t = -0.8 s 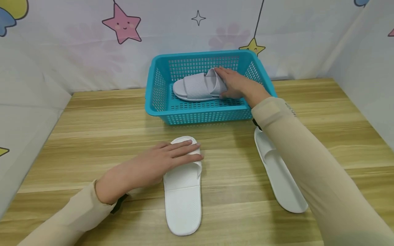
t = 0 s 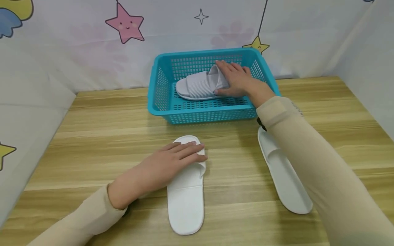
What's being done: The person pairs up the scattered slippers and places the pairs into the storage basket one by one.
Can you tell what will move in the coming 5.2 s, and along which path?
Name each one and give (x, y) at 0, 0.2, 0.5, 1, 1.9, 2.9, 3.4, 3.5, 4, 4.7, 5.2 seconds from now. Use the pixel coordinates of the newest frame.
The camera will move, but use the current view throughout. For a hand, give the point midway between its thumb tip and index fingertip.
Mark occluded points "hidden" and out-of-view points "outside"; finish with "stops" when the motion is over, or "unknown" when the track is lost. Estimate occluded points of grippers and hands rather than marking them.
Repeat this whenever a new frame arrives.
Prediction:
left hand: (189, 159) (190, 159) (190, 159) (191, 159) (189, 160) (179, 159) stops
right hand: (212, 78) (210, 76) (209, 68) (209, 69) (218, 99) (249, 125) (271, 138) (272, 139) (275, 143) (278, 144) (278, 146)

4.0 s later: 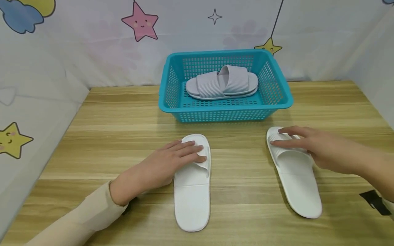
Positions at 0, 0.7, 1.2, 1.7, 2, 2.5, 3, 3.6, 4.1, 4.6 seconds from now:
white ribbed slipper: (192, 182) (192, 182) (192, 183) (194, 183) (194, 185) (198, 184) (204, 177) (202, 173) stops
white ribbed slipper: (295, 172) (295, 172) (295, 172) (295, 172) (295, 172) (296, 172) (295, 172) (291, 171) (284, 164) (282, 160)
left hand: (184, 159) (184, 158) (185, 156) (184, 158) (181, 162) (182, 167) (181, 170) (183, 168) stops
right hand: (285, 145) (289, 147) (289, 148) (289, 149) (289, 148) (287, 150) (286, 151) (286, 152) (291, 155) (291, 156)

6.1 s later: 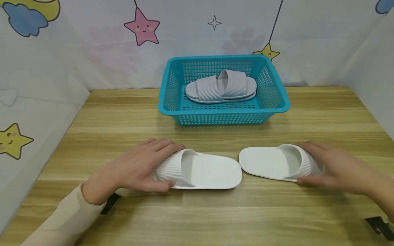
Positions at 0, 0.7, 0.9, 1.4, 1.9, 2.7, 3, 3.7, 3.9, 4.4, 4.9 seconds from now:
white ribbed slipper: (195, 169) (195, 167) (195, 167) (198, 168) (197, 171) (198, 173) (199, 171) (201, 170) (202, 169) (208, 170) (210, 168)
white ribbed slipper: (280, 163) (282, 161) (279, 163) (269, 169) (259, 172) (253, 173) (249, 171) (242, 168) (241, 167) (237, 167) (235, 166)
left hand: (177, 164) (178, 162) (179, 161) (182, 162) (186, 165) (192, 166) (194, 166) (198, 165) (198, 163) (204, 164) (207, 163)
right hand: (290, 164) (296, 162) (292, 165) (282, 170) (272, 172) (260, 170) (256, 169) (248, 165) (246, 164) (240, 164) (235, 160)

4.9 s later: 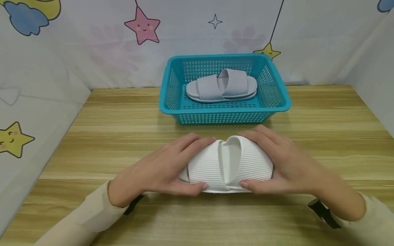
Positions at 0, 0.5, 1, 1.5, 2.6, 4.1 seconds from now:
white ribbed slipper: (210, 167) (203, 178) (205, 171) (212, 157) (224, 124) (222, 81)
white ribbed slipper: (235, 165) (226, 174) (228, 166) (236, 153) (249, 122) (242, 82)
left hand: (207, 162) (204, 149) (205, 149) (198, 143) (172, 129) (171, 127)
right hand: (235, 159) (227, 169) (229, 162) (239, 148) (252, 119) (245, 80)

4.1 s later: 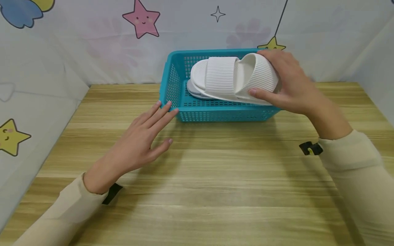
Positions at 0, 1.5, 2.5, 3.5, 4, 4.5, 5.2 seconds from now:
white ribbed slipper: (225, 77) (215, 93) (216, 96) stops
white ribbed slipper: (246, 79) (235, 90) (236, 94) (236, 96) (236, 95) (235, 95) (232, 94)
right hand: (249, 76) (235, 86) (234, 92) (236, 94) (235, 93) stops

